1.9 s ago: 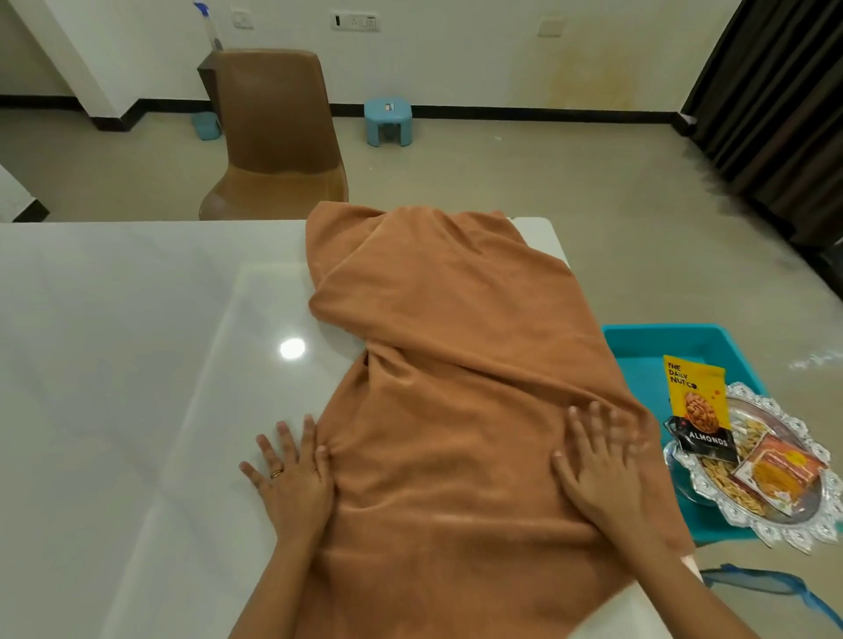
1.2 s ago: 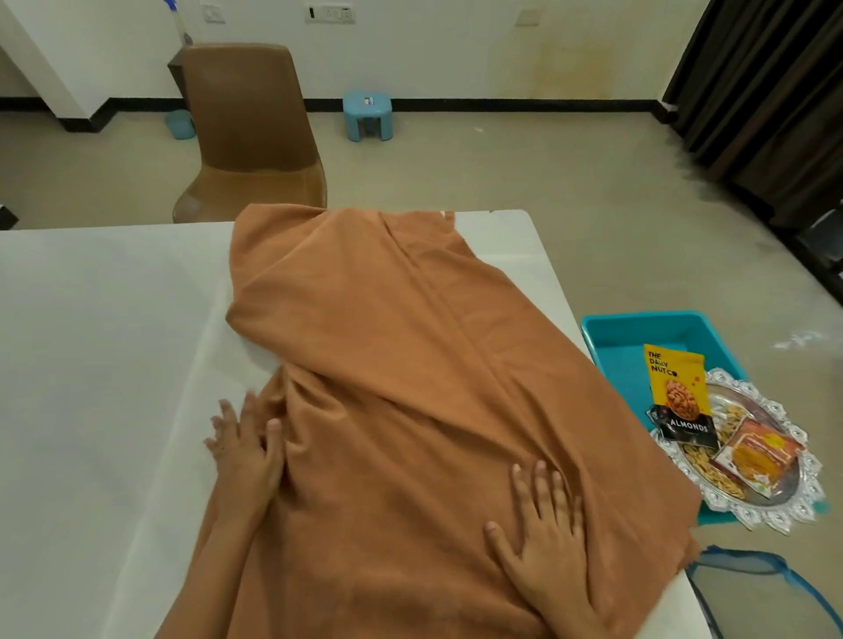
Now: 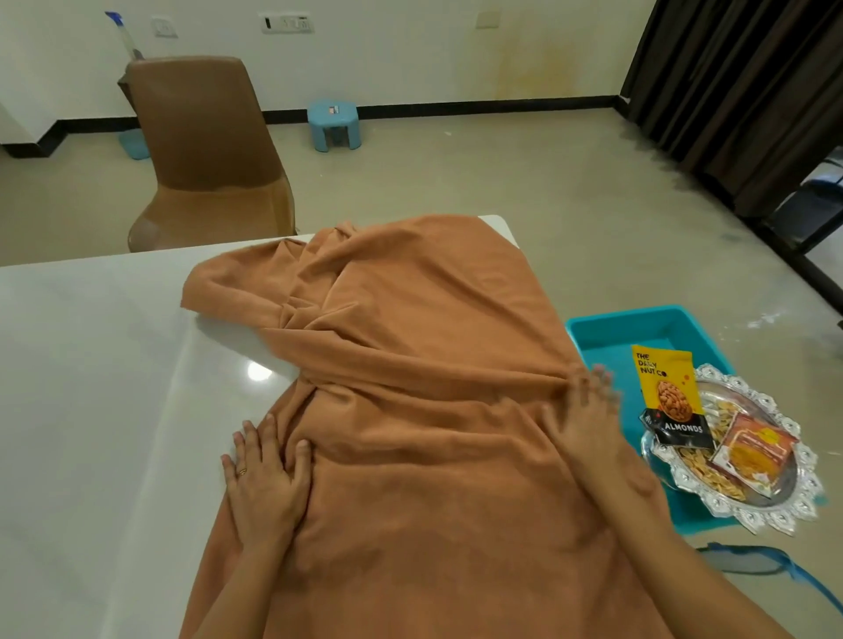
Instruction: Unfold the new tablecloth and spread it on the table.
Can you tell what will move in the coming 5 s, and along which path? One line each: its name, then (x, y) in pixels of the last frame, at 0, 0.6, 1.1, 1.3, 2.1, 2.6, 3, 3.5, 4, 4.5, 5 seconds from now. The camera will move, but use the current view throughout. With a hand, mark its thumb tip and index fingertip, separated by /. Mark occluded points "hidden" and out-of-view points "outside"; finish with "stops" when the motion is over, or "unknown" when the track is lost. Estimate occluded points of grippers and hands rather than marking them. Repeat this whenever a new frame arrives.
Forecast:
orange-brown tablecloth: (428, 428) (422, 407) (414, 361) (408, 346) (409, 330) (400, 335) (422, 365) (436, 461) (433, 498) (465, 503) (485, 491)
left hand: (303, 442)/(267, 418) (304, 429)/(267, 411) (399, 356)/(351, 328) (390, 341)/(344, 317) (389, 330)/(344, 299) (373, 327)/(336, 296) (372, 323)/(334, 305) (258, 491)/(237, 470) (264, 546)/(227, 495) (340, 534)/(339, 493) (390, 539)/(409, 525)
right hand: (546, 405)/(574, 374) (545, 386)/(561, 353) (459, 308)/(469, 274) (462, 300)/(477, 265) (433, 262)/(434, 235) (450, 233)/(465, 215) (462, 397)/(479, 355) (415, 489)/(439, 435) (427, 538)/(452, 482) (394, 547)/(405, 505) (427, 483)/(411, 502)

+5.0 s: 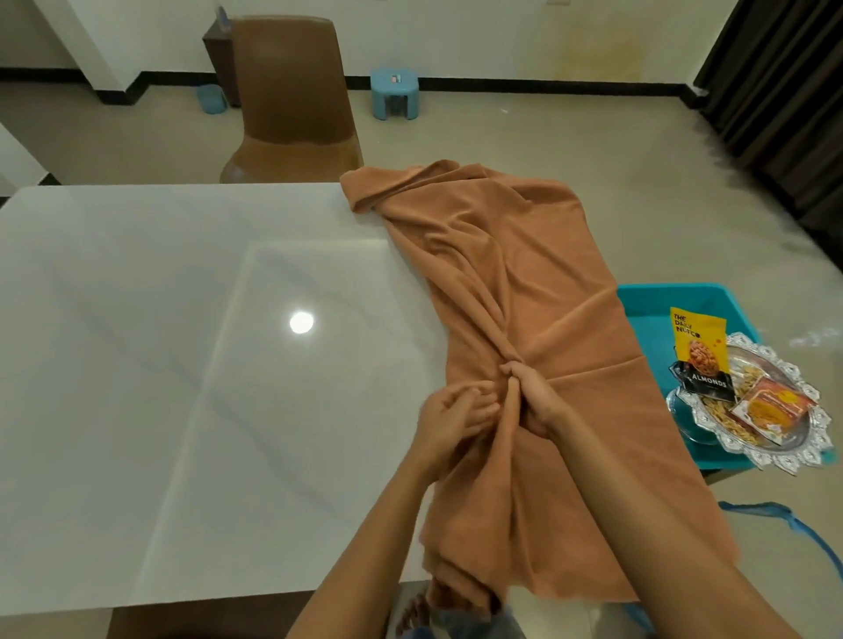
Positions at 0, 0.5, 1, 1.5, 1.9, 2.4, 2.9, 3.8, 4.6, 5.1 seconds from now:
orange-brown tablecloth: (547, 369) (552, 370) (490, 365) (481, 371) (486, 380) (473, 380) (468, 388) (424, 392) (373, 406) (373, 404)
left hand: (473, 391)/(487, 384) (451, 380)/(459, 390) (180, 315)/(180, 310) (294, 422)/(275, 415) (322, 455)/(285, 437) (287, 512)/(231, 445) (115, 512)/(57, 503) (189, 442)/(147, 415) (88, 440)/(29, 425) (245, 389)/(191, 365)
right hand: (497, 367)/(483, 378) (520, 349)/(489, 359) (506, 420)/(518, 381) (491, 419)/(509, 381) (392, 473)/(404, 424) (408, 468)/(428, 414) (437, 472)/(453, 418) (333, 503)/(337, 439) (347, 543)/(334, 484) (309, 549)/(315, 473)

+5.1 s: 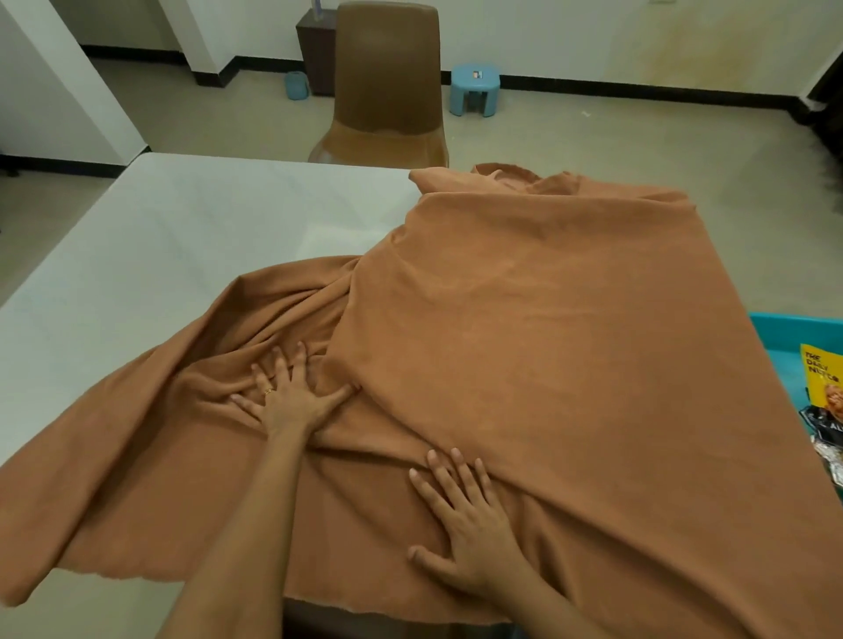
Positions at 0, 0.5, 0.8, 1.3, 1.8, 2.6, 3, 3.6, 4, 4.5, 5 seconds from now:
orange-brown tablecloth: (481, 408) (479, 411) (476, 408) (470, 413) (419, 417) (335, 410) (315, 406) (215, 397) (155, 380) (51, 378) (252, 385)
left hand: (349, 374)/(296, 342) (361, 389)/(319, 359) (357, 446)/(329, 396) (356, 445)/(327, 394) (340, 443)/(320, 398) (98, 415)/(86, 398) (97, 413)/(83, 386) outside/(9, 332) outside outside (41, 415)/(63, 395)
right hand: (412, 555)/(418, 473) (452, 485)/(450, 435) (519, 449)/(530, 401) (516, 430)/(528, 390) (364, 495)/(381, 445) (362, 488)/(386, 440) (121, 451)/(157, 405) (114, 460)/(147, 409) (26, 427)/(84, 382) (0, 358)/(31, 379) (157, 427)/(218, 411)

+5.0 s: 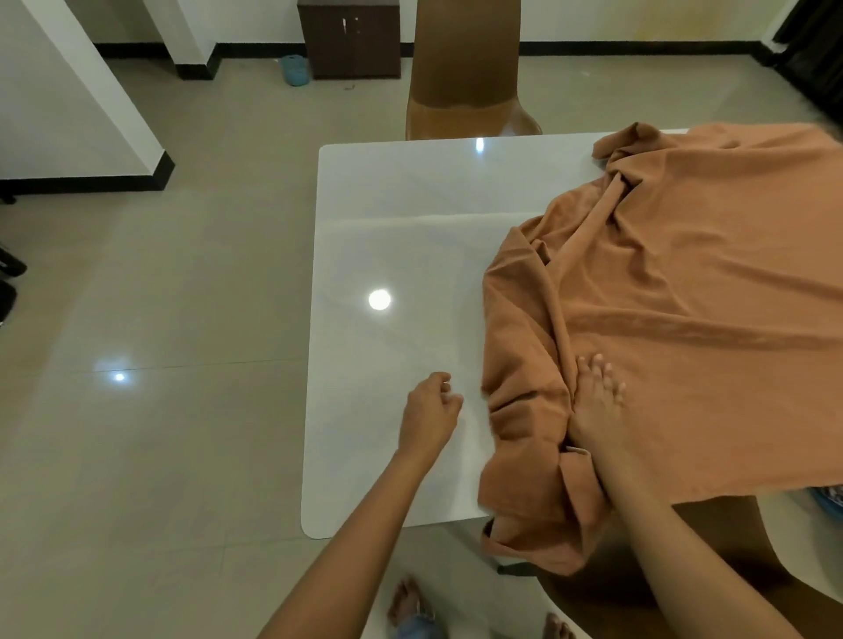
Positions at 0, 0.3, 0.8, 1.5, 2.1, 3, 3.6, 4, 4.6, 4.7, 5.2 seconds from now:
orange-brown tablecloth: (685, 323) (692, 325) (606, 326) (565, 334) (575, 322) (557, 298) (546, 295) (545, 269) (534, 254) (533, 260) (519, 238)
left hand: (463, 392)/(452, 375) (492, 384)/(484, 385) (193, 366)/(188, 362) (387, 376)/(365, 340) (379, 314)/(356, 289) (387, 307)/(394, 295) (406, 263)/(418, 225) (372, 202)/(357, 182) (389, 200)/(391, 168) (388, 201)/(386, 168) (352, 145)/(325, 141)
right hand: (561, 384)/(584, 364) (558, 382)/(582, 361) (550, 393)/(581, 358) (446, 399)/(462, 357) (444, 400)/(461, 354) (405, 328)/(446, 315) (404, 329)/(449, 311) (404, 326)/(447, 310) (395, 236)/(430, 233) (377, 235)/(415, 226) (377, 240)/(414, 233)

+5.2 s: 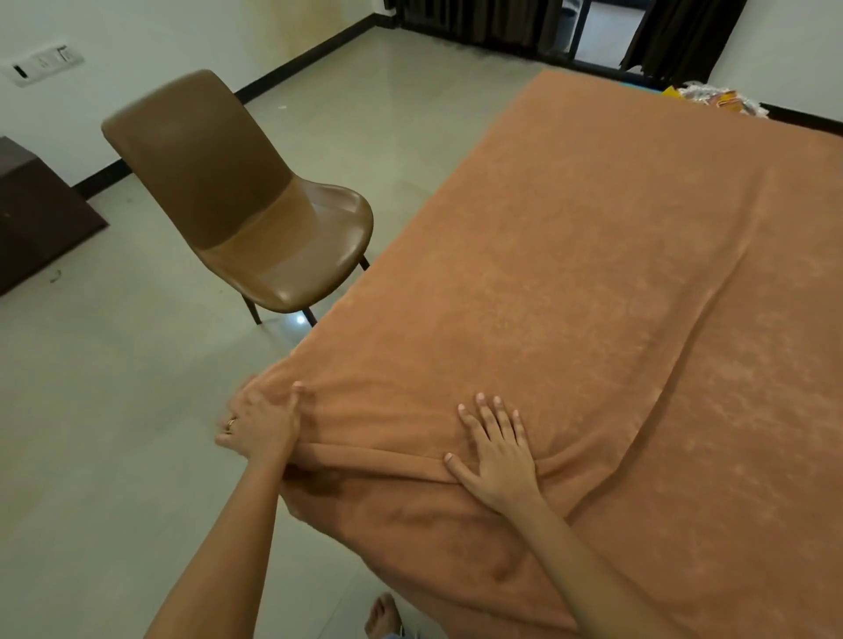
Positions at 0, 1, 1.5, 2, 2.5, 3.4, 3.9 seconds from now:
orange-brown tablecloth: (593, 336) (513, 336) (511, 343) (540, 349) (528, 358) (558, 363) (573, 351)
left hand: (294, 386)/(245, 407) (251, 442)/(257, 456) (208, 483)/(196, 533) (263, 462)/(287, 479) (227, 505)/(224, 531) (366, 443)/(357, 400) (289, 400)/(271, 371)
right hand: (450, 456)/(464, 408) (343, 432)/(365, 389) (381, 436)/(410, 398) (363, 495)/(401, 441) (363, 491)/(399, 439) (462, 538)/(497, 495) outside

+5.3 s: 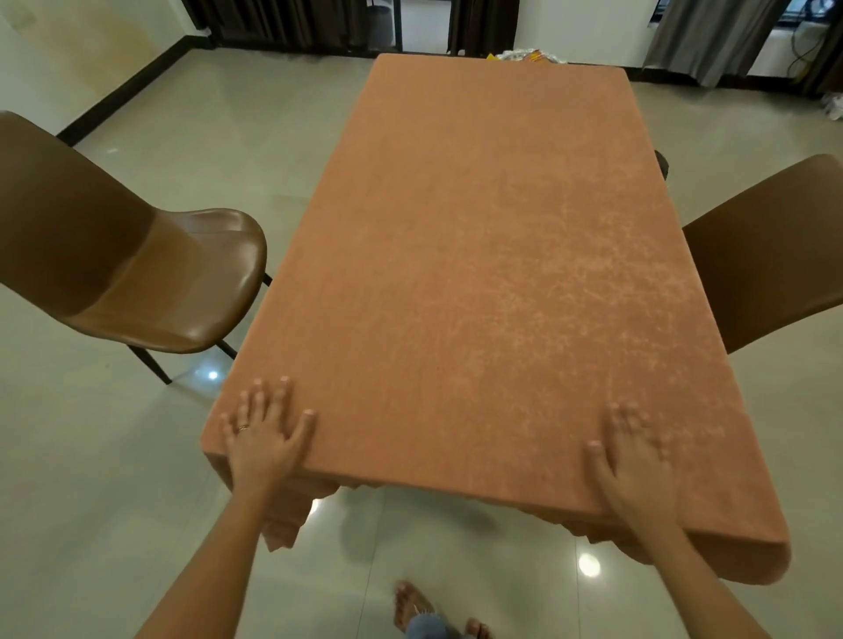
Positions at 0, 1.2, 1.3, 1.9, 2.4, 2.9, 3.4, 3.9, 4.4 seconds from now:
orange-brown tablecloth: (494, 270) (490, 285) (496, 284) (494, 283) (470, 277) (435, 286) (407, 278) (402, 251) (413, 240)
left hand: (308, 412)/(280, 378) (610, 481)/(612, 441) (618, 482)/(618, 441) (570, 463)/(567, 421) (416, 437)/(418, 397) (286, 416)/(290, 384) (235, 400)/(251, 365) (261, 388)/(281, 356) (260, 358)/(294, 348)
right hand: (595, 440)/(617, 407) (625, 471)/(632, 432) (664, 476)/(672, 439) (654, 473)/(664, 434) (571, 454)/(573, 416) (317, 409)/(336, 383) (288, 413)/(303, 378) (255, 374)/(292, 361) (247, 374)/(298, 365)

